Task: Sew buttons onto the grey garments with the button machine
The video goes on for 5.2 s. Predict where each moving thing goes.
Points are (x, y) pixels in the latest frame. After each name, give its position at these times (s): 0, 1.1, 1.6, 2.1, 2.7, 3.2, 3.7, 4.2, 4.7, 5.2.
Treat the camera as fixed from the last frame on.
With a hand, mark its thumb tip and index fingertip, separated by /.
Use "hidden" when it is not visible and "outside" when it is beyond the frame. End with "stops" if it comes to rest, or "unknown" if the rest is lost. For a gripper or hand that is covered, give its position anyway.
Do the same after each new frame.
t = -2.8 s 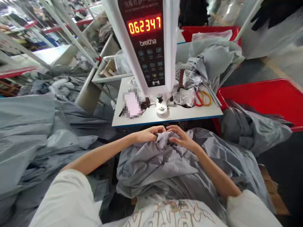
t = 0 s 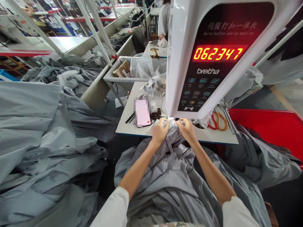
grey garment: (174, 177) (176, 184) (175, 184) (177, 186) (171, 182) (171, 182) stops
small metal snap button: hidden hidden hidden (214, 115) (174, 122) (174, 122) (173, 123) (173, 123) hidden hidden
left hand: (169, 122)/(168, 121) (174, 126)/(174, 123) stops
right hand: (177, 121)/(176, 121) (206, 119)/(203, 117) (204, 119)/(200, 118) (213, 116)/(214, 114) (176, 122)/(176, 122) (176, 122)/(176, 122) (176, 127)/(172, 124) (175, 123)/(175, 124) (191, 115)/(191, 115) (191, 117)/(188, 116)

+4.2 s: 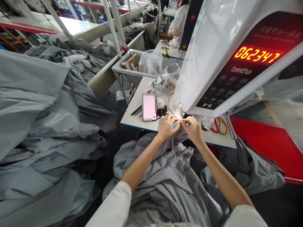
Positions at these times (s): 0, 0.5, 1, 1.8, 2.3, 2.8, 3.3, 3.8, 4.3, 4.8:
right hand: (183, 121)/(182, 122) (199, 115)/(198, 115) (196, 118)/(193, 117) (197, 118)/(196, 118) (198, 117)/(197, 117) (198, 116)/(198, 117) (199, 116)/(198, 118) (202, 117)/(198, 118) (199, 119)/(197, 119) (194, 119)/(192, 119)

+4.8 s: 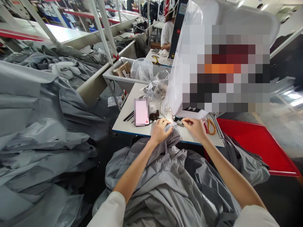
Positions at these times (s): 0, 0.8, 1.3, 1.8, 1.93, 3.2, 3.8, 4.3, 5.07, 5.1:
grey garment: (168, 180) (166, 178) (166, 179) (166, 181) (166, 181) (168, 179) (168, 180) (171, 179) (175, 178) (175, 178)
left hand: (172, 128)/(171, 124) (171, 127)/(171, 124) (171, 128)/(171, 124) (171, 128)/(171, 124) (172, 128)/(171, 124) (171, 129)/(171, 124) (166, 125)/(165, 128) (170, 134)/(166, 138) (177, 150)/(172, 155) (178, 152)/(173, 156)
right hand: (184, 122)/(183, 122) (175, 125)/(172, 124) (174, 128)/(171, 126) (175, 132)/(170, 126) (178, 131)/(175, 125) (178, 126)/(177, 127) (178, 127)/(178, 129) (178, 139)/(179, 135) (178, 148)/(178, 153) (178, 148)/(177, 154)

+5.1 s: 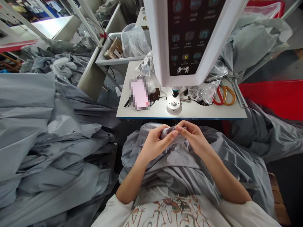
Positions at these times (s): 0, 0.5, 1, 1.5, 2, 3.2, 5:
small metal snap button: (176, 132) (177, 139) (175, 139) (180, 151) (178, 153) (164, 149) hidden
left hand: (176, 131)/(173, 136) (178, 144)/(168, 145) (170, 135)/(165, 144) (164, 154)/(166, 161) (171, 157)/(171, 162) (157, 156)/(158, 161) unknown
right hand: (176, 127)/(178, 133) (179, 129)/(182, 137) (177, 136)/(177, 136) (188, 150)/(191, 157) (187, 153)/(187, 162) (180, 140)/(173, 138) (209, 66)/(213, 70)

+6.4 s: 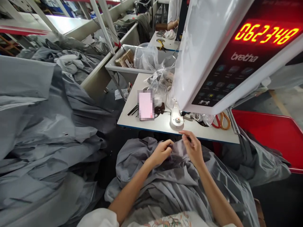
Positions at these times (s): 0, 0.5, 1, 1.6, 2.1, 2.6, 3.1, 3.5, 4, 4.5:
grey garment: (170, 175) (176, 175) (176, 170) (176, 167) (174, 169) (174, 171) (175, 173) stops
left hand: (170, 149)/(173, 150) (180, 136)/(174, 139) (176, 120)/(174, 125) (176, 117)/(175, 118) (175, 119)/(179, 117) (179, 122)/(179, 119) stops
right hand: (184, 136)/(181, 133) (185, 133)/(184, 138) (183, 119)/(182, 123) (183, 117)/(183, 119) (184, 120)/(182, 120) (207, 127)/(208, 122) (206, 119)/(205, 119) (208, 117)/(206, 119) (206, 116)/(206, 116) (206, 116)/(206, 115)

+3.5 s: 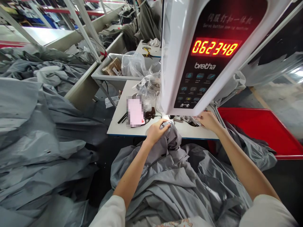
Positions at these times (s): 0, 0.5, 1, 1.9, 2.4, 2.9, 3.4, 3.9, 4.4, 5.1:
right hand: (197, 118)/(195, 119) (195, 116)/(195, 116) (195, 116)/(194, 115) (195, 117)/(194, 116) (196, 117)/(194, 116) (197, 118)/(195, 117) (196, 119)/(194, 119) (197, 119)/(195, 118) (207, 119)/(207, 117) (170, 123)/(170, 123)

